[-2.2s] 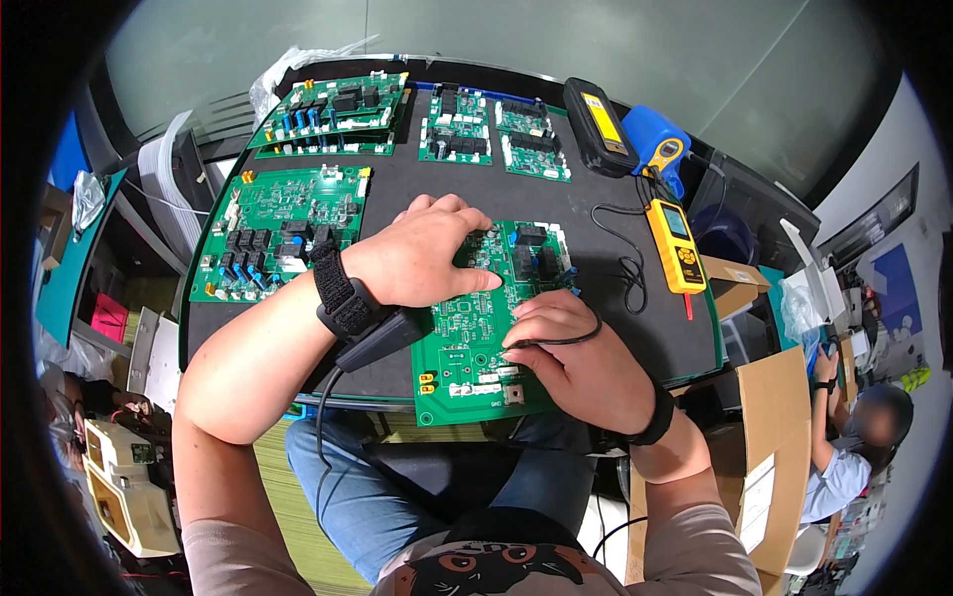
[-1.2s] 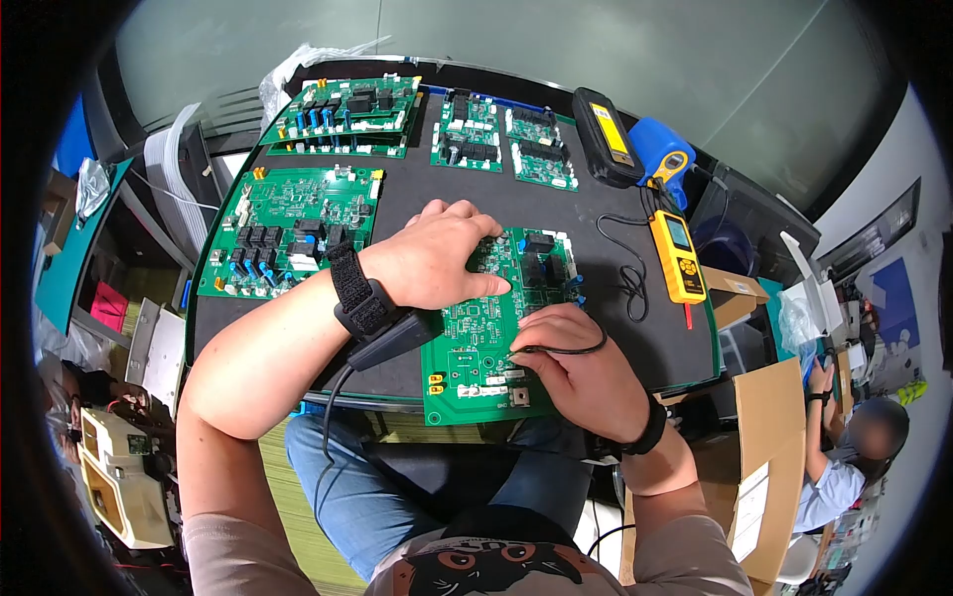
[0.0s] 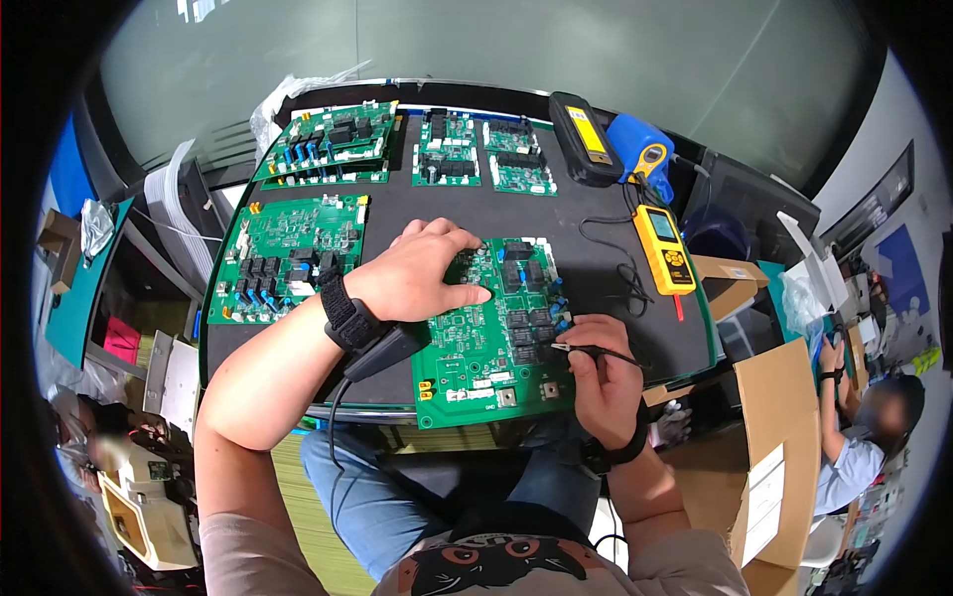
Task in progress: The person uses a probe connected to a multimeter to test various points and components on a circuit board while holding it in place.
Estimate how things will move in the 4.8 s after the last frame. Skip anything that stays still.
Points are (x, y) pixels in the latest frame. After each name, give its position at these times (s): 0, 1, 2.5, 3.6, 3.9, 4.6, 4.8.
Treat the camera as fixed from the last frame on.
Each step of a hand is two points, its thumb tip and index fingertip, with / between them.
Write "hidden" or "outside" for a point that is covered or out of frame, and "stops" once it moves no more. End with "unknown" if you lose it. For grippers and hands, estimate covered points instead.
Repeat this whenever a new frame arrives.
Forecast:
black test probe with metal tip and cable: (579, 349) (592, 333) (605, 327) (580, 334) stops
left hand: (478, 302)/(473, 244) (473, 387)/(481, 304) (422, 417)/(438, 378) (391, 356)/(401, 331) stops
right hand: (570, 351)/(566, 340) (577, 339)/(572, 336) (594, 336)/(593, 331) (572, 347)/(573, 348) (568, 352)/(571, 351) (566, 350)/(568, 336) (565, 353)/(566, 338)

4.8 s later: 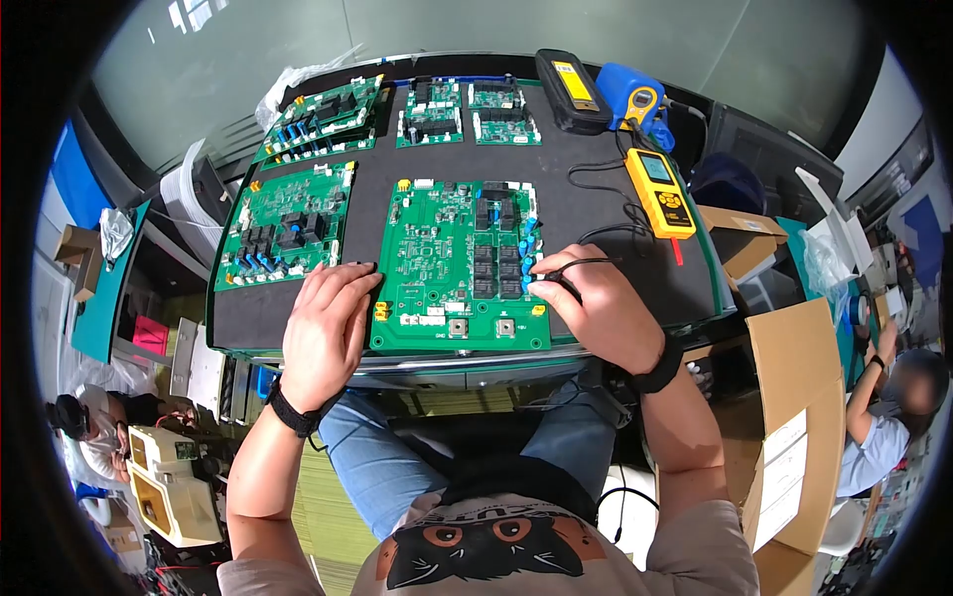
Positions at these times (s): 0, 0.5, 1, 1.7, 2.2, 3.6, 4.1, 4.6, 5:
black test probe with metal tip and cable: (551, 276) (555, 278) (556, 276) (550, 284) (548, 283) (546, 284) (546, 284) (547, 285) (570, 252)
right hand: (539, 293)/(540, 278) (546, 293)/(546, 284) (545, 288)/(544, 284) (544, 295)/(541, 293) (543, 296)/(540, 289) (544, 297)/(539, 291) (545, 298)/(537, 292) (543, 298)/(537, 293) (562, 263)/(561, 256)

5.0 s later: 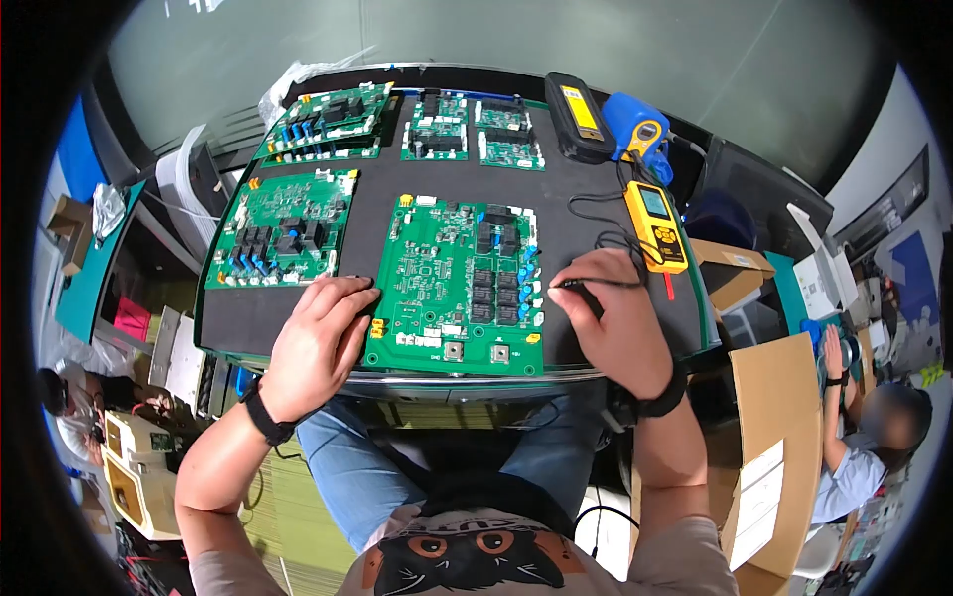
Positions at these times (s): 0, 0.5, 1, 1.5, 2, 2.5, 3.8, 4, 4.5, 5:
black test probe with metal tip and cable: (570, 285) (553, 244) (540, 205) (535, 187) (554, 125) (560, 155) (545, 221) (544, 222) (535, 225) (535, 225)
left hand: (360, 322)/(372, 295) (408, 258)/(421, 219) (472, 325)/(506, 223) (490, 326)/(521, 242) (602, 325)/(608, 268) (542, 267)/(554, 216) (446, 200)/(460, 192) (443, 193)/(461, 186) (428, 197)/(443, 189) (426, 216)/(438, 193)
right hand: (561, 295)/(561, 288) (552, 262)/(562, 271) (556, 213)/(548, 202) (528, 195)/(534, 190) (542, 133)/(541, 129) (565, 159)/(555, 164) (539, 233)/(544, 229) (540, 233)/(545, 230) (539, 230)/(544, 236) (533, 234)/(538, 234)

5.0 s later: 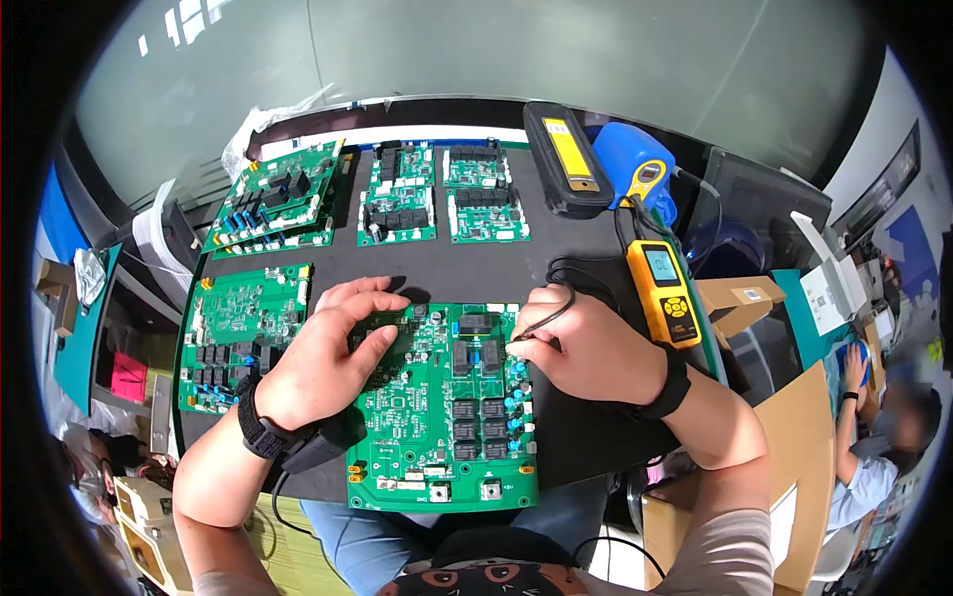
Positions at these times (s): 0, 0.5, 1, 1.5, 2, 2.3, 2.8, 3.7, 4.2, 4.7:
black test probe with metal tip and cable: (521, 337) (521, 332) (516, 317) (518, 328) (517, 333) (518, 334) (517, 333) (516, 330) (518, 328) (523, 326)
right hand: (519, 348)/(526, 346) (521, 345)/(535, 347) (512, 338)/(532, 333) (514, 345)/(534, 342) (515, 348)/(524, 341) (515, 349)/(526, 343) (514, 348)/(548, 342) (514, 347)/(537, 342) (518, 347)/(538, 345) (520, 342)/(528, 338)

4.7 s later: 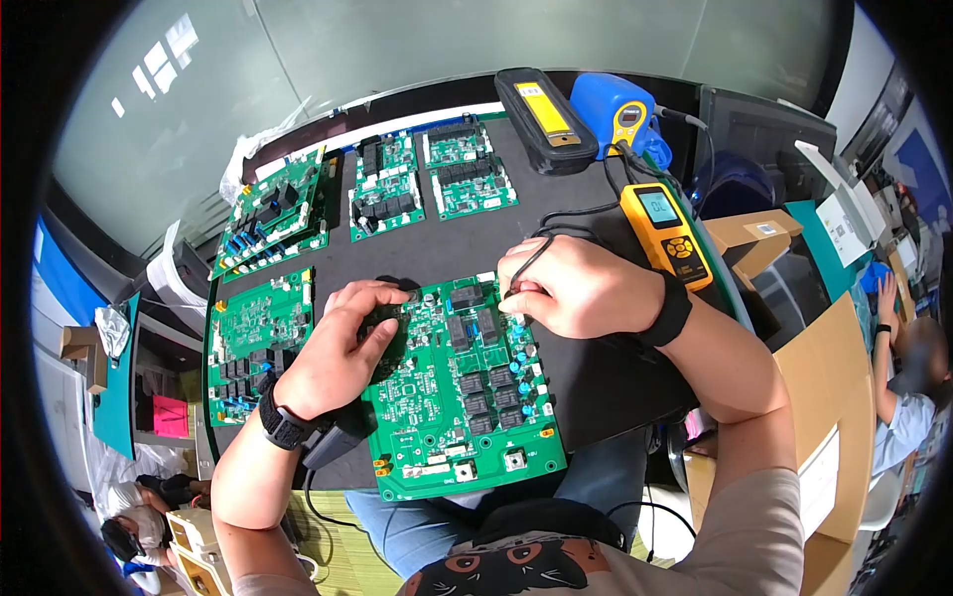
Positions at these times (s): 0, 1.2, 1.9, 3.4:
black test probe with metal tip and cable: (514, 288) (511, 293) (505, 294) (510, 314)
left hand: (389, 326)/(401, 299) (395, 350)/(409, 314) stops
right hand: (513, 305)/(521, 299) (510, 310)/(518, 303) (507, 309)/(520, 301) (513, 329)/(533, 322)

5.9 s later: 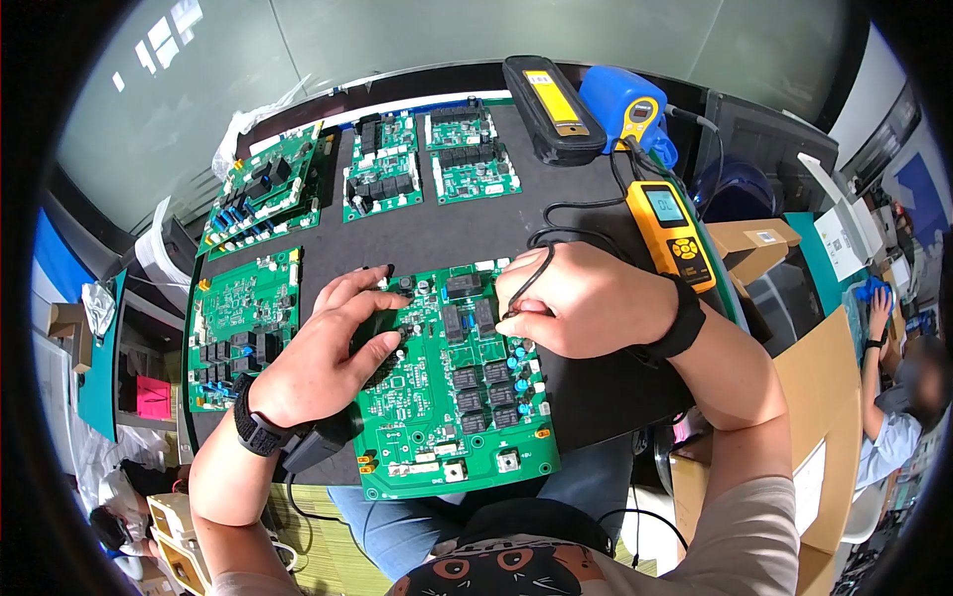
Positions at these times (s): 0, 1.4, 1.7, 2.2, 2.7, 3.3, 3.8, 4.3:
black test probe with metal tip and cable: (511, 310) (510, 316) (509, 316) (510, 317) (511, 316) (509, 313) (502, 312) (477, 258)
right hand: (513, 328)/(522, 316) (514, 336)/(529, 327) (510, 335)/(542, 323) (512, 336)/(531, 322) (516, 338)/(523, 325) (510, 336)/(521, 324) (507, 331)/(518, 321) (471, 285)/(477, 276)

